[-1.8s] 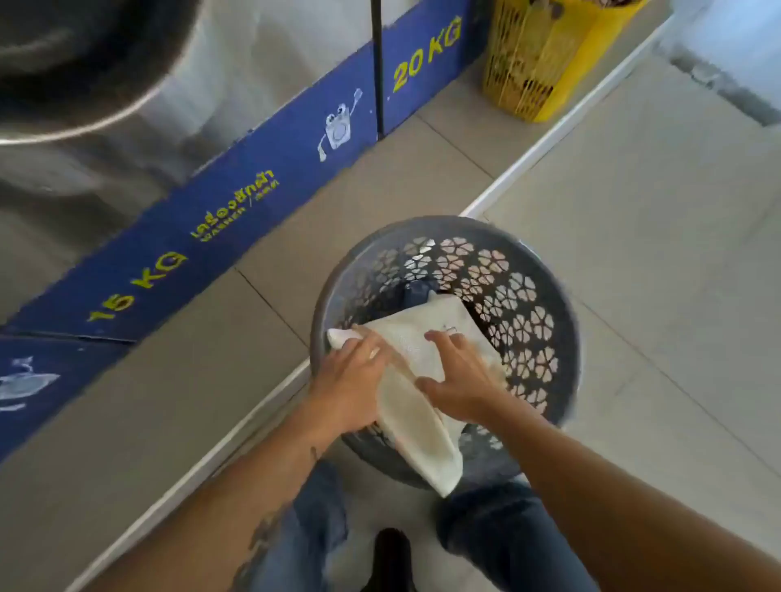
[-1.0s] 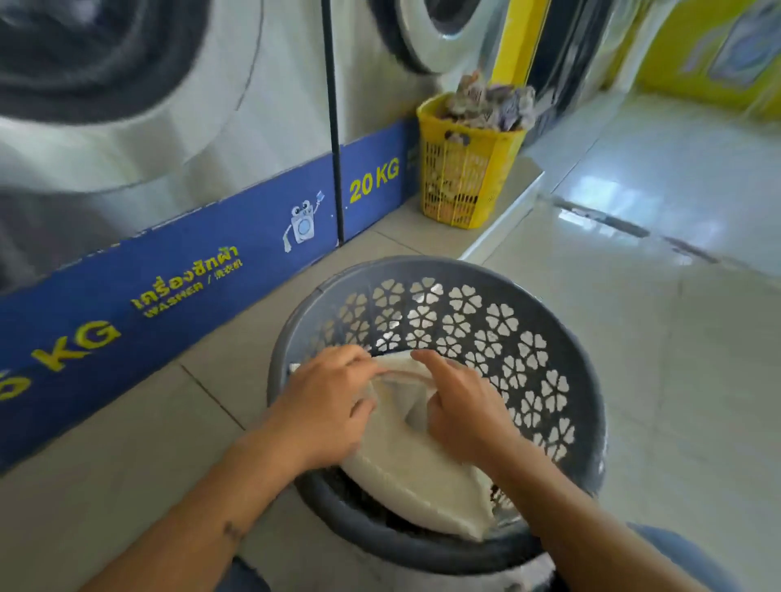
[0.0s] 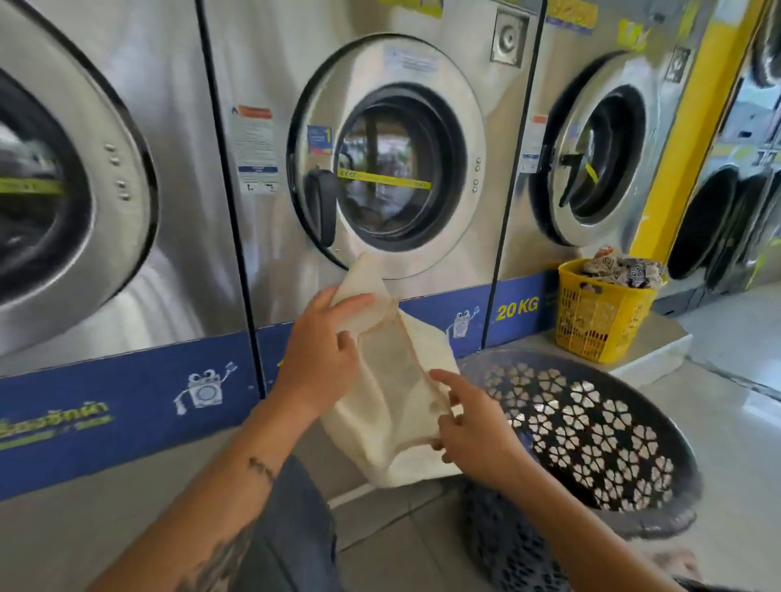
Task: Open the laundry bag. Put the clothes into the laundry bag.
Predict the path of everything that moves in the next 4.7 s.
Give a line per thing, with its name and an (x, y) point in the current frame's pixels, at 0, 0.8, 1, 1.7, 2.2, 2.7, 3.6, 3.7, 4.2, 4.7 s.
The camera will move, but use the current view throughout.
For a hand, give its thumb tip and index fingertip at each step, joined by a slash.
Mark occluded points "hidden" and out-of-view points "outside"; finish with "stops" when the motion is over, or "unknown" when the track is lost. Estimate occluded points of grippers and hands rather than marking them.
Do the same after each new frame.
cream mesh laundry bag: (390, 391) (416, 475) (421, 476) (429, 467) (425, 467) (417, 459) (405, 465) stops
blue garment: (522, 457) (522, 457) (522, 457) (514, 495) (514, 486) (483, 391) (428, 435) (425, 432) (447, 453) (437, 475)
left hand: (336, 335)/(372, 295) (385, 412)/(406, 393) (408, 414)/(423, 396) (412, 399)/(424, 381) (406, 395)/(419, 379) (396, 376)/(410, 359) (392, 381)/(413, 360) (395, 381)/(415, 360) (397, 380)/(415, 361) (401, 394)/(420, 375)
right hand: (450, 417)/(426, 373) (454, 429)/(438, 408) (495, 417)/(476, 397) (512, 517)/(485, 466) (506, 461)/(500, 456) (497, 368)/(514, 375) (448, 432)/(431, 415) (437, 427)/(425, 423) (452, 445)/(446, 412) (451, 457)/(440, 421)

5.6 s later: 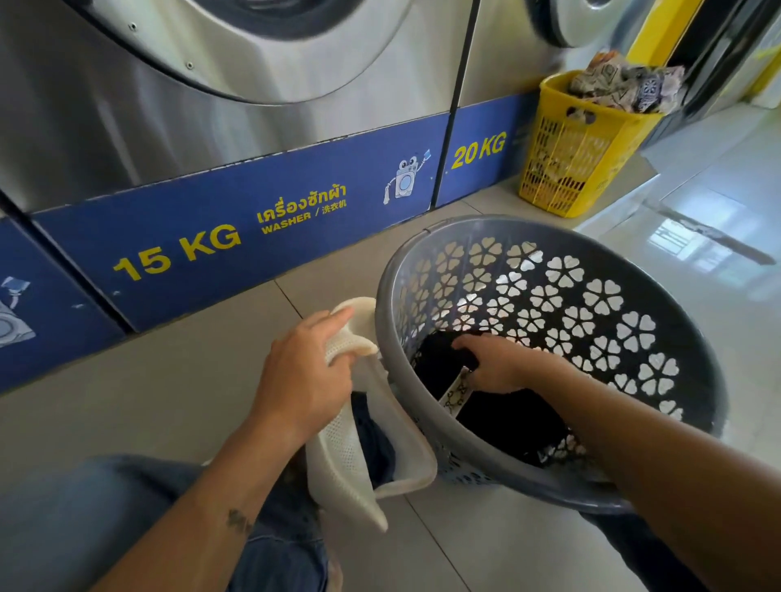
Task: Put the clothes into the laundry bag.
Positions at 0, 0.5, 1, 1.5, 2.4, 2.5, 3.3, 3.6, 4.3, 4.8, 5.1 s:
cream mesh laundry bag: (351, 439) (358, 428) (339, 425) (318, 442) (325, 451) (325, 448) (272, 459) (283, 454) (295, 451) (296, 459) (264, 460)
blue garment: (372, 442) (377, 416) (369, 430) (356, 457) (361, 459) (362, 457) hidden hidden hidden hidden hidden
black garment with white labels: (494, 403) (480, 406) (486, 384) (355, 384) (397, 384) (399, 382) (287, 443) (323, 428) (374, 433) (370, 434) (312, 385)
left hand: (355, 349)/(351, 302) (347, 339)/(362, 287) (315, 327)/(331, 274) (300, 325)/(294, 266) (315, 336)/(314, 276) (312, 334)/(313, 276) (249, 328)/(238, 265) (263, 328)/(258, 268) (276, 333)/(276, 276) (285, 328)/(283, 273) (251, 313)/(243, 264)
right hand: (469, 376)/(456, 342) (470, 395)/(442, 353) (475, 326)/(453, 326) (382, 389)/(357, 358) (417, 373)/(408, 359) (422, 370)/(417, 360) (361, 404)/(311, 375) (368, 412)/(363, 323) (422, 402)/(377, 357) (411, 352)/(416, 342) (310, 431)/(296, 390)

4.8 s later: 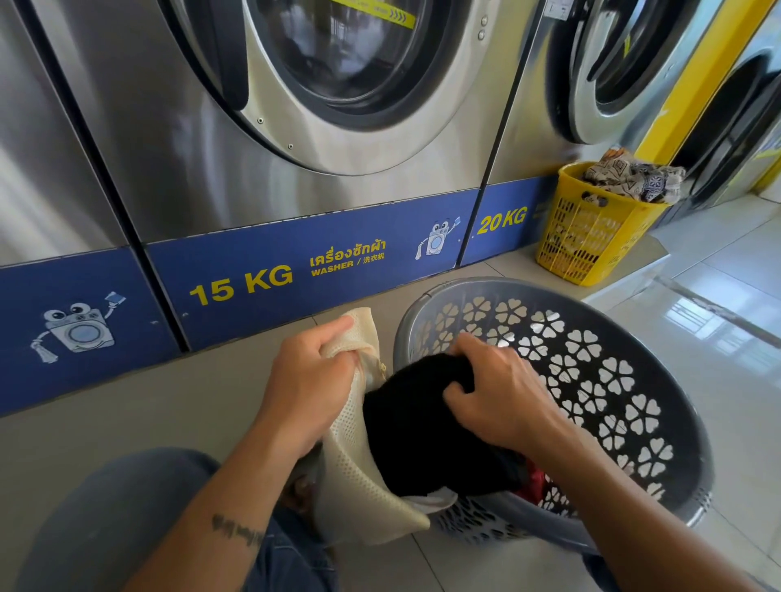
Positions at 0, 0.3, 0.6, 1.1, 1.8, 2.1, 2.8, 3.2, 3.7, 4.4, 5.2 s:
cream mesh laundry bag: (350, 461) (326, 458) (334, 459) (340, 454) (334, 463) (336, 466) (316, 458) (335, 467) (418, 451) (341, 488) (352, 503)
black garment with white labels: (430, 430) (405, 379) (396, 421) (406, 424) (409, 416) (401, 410) (376, 436) (399, 438) (467, 401) (372, 441) (385, 452)
left hand: (352, 351)/(353, 308) (330, 336)/(325, 298) (331, 338)/(330, 297) (340, 339)/(339, 301) (338, 338)/(340, 301) (343, 342)/(345, 304) (340, 342)/(345, 302) (355, 369)/(369, 317) (421, 375)/(421, 332) (348, 401)/(360, 366) (348, 412)/(362, 371)
right hand: (449, 383)/(454, 374) (365, 439)/(353, 404) (404, 403)/(387, 332) (421, 382)/(420, 371) (431, 435)/(426, 348) (432, 450)/(415, 398) (379, 470)/(358, 399) (412, 460)/(426, 426) (488, 409)/(497, 360) (379, 461)/(367, 432) (396, 470)/(404, 417)

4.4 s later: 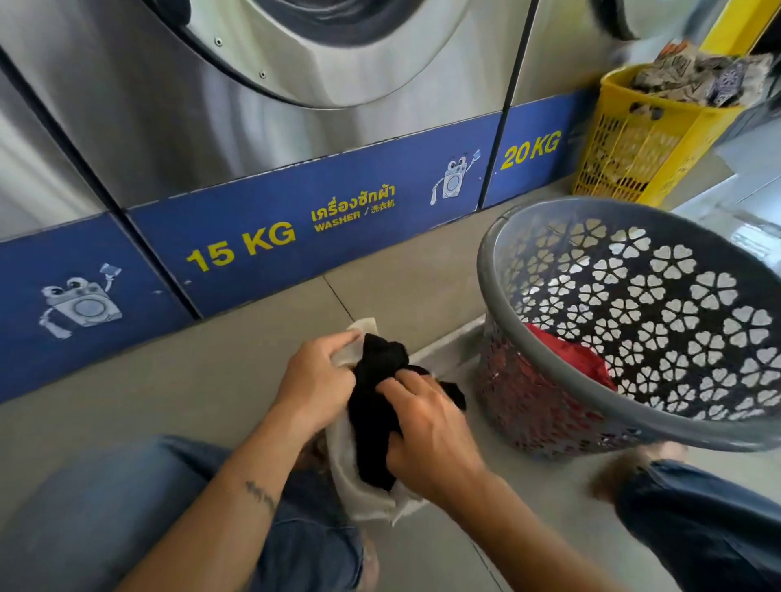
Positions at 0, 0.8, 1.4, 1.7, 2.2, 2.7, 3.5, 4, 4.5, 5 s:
cream mesh laundry bag: (350, 458) (364, 471) (364, 462) (397, 458) (410, 460) (418, 469) (426, 468) (477, 424) (474, 406) (461, 441)
black garment with white labels: (381, 409) (401, 415) (385, 422) (401, 411) (423, 412) (435, 422) (449, 424) (492, 391) (486, 381) (480, 405)
red garment with white trim: (561, 366) (561, 366) (561, 366) (561, 366) (561, 366) (561, 366) (561, 366) (567, 377) (559, 385) (566, 352)
left hand: (352, 367)/(365, 328) (355, 378)/(370, 333) (348, 381)/(371, 343) (349, 385)/(373, 340) (362, 400)/(379, 347) (379, 401)/(396, 348) (409, 389)/(404, 341) (466, 345)/(457, 305) (457, 352)/(453, 309) (446, 363)/(445, 320)
right hand: (389, 430)/(375, 399) (413, 433)/(421, 377) (386, 476)/(375, 435) (423, 445)/(431, 401) (465, 477)/(467, 434) (480, 474)/(463, 421) (551, 306)/(521, 276) (531, 353)/(514, 317) (515, 369)/(508, 355) (560, 340)/(559, 341)

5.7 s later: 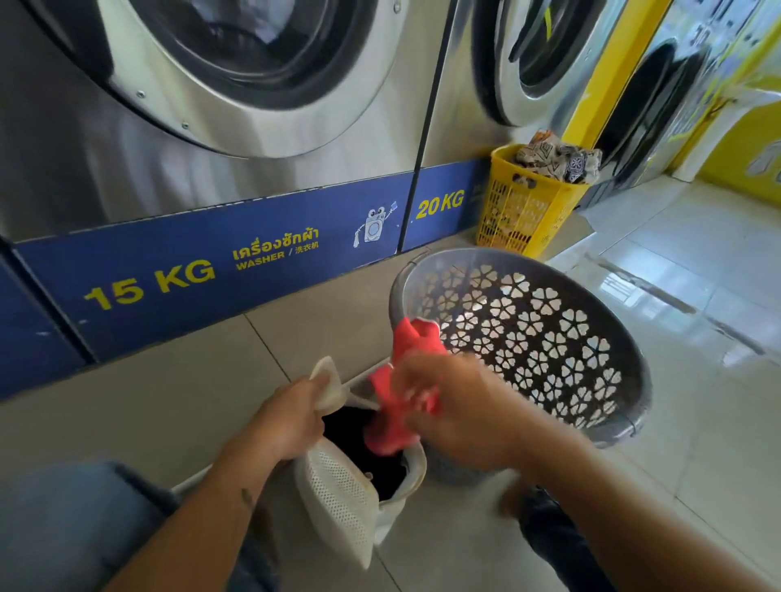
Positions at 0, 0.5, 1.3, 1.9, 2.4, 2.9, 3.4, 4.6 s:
cream mesh laundry bag: (348, 482) (347, 487) (343, 488) (335, 488) (338, 489) (333, 484) (332, 482) (326, 489)
black garment with white labels: (362, 449) (367, 447) (364, 455) (348, 443) (355, 451) (339, 436) (338, 430) hidden
red garment with white trim: (405, 385) (421, 393) (381, 376) (403, 418) (394, 398) (392, 408) (374, 415) (386, 431)
left hand: (317, 414)/(330, 369) (317, 417)/(328, 370) (317, 413)/(330, 374) (315, 413)/(323, 368) (314, 415)/(321, 369) (308, 411)/(322, 374) (314, 398)/(320, 387) (317, 390)/(319, 380)
right hand: (404, 418)/(394, 399) (421, 390)/(422, 318) (375, 417)/(386, 380) (416, 403)/(408, 343) (428, 366)/(407, 342) (416, 394)/(416, 326) (403, 400)/(376, 348) (418, 398)/(400, 348)

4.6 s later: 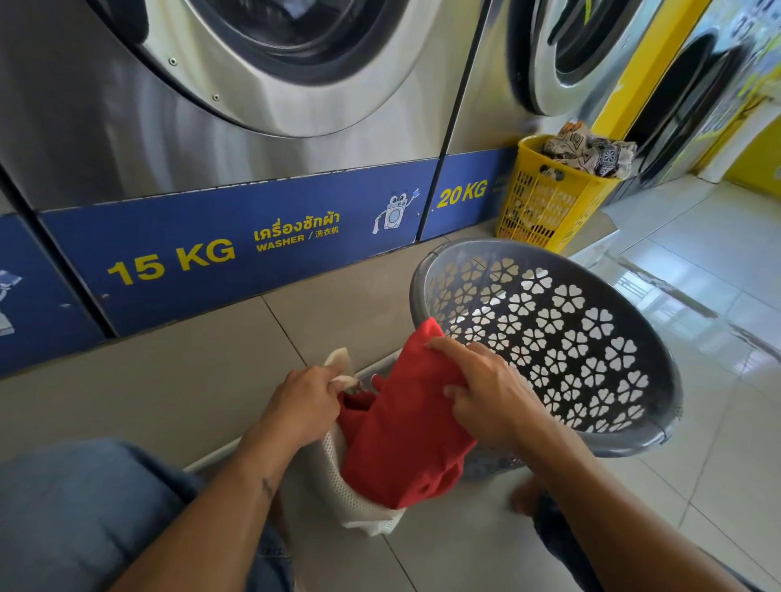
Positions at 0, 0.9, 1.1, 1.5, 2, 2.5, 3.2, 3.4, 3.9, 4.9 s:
cream mesh laundry bag: (344, 476) (340, 480) (345, 480) (332, 476) (315, 465) (312, 468) (301, 464) (310, 461) (306, 470) (293, 486)
red garment with white trim: (409, 421) (394, 410) (403, 416) (368, 438) (370, 464) (362, 460) (343, 467) (357, 465) (355, 458) (342, 456)
left hand: (338, 376)/(339, 366) (336, 372)/(338, 364) (336, 373)/(341, 365) (336, 376)/(338, 369) (336, 381)/(346, 367) (333, 404)/(338, 363) (326, 400)/(354, 358) (323, 406)/(350, 374) (328, 416)/(343, 358) (318, 411)/(328, 358)
right hand: (442, 390)/(426, 337) (420, 397)/(424, 322) (441, 393)/(433, 325) (406, 424)/(389, 395) (348, 492)/(356, 408) (367, 471)/(373, 390) (345, 468)/(332, 417) (352, 462)/(344, 414) (365, 453)/(383, 402) (356, 452)/(380, 421)

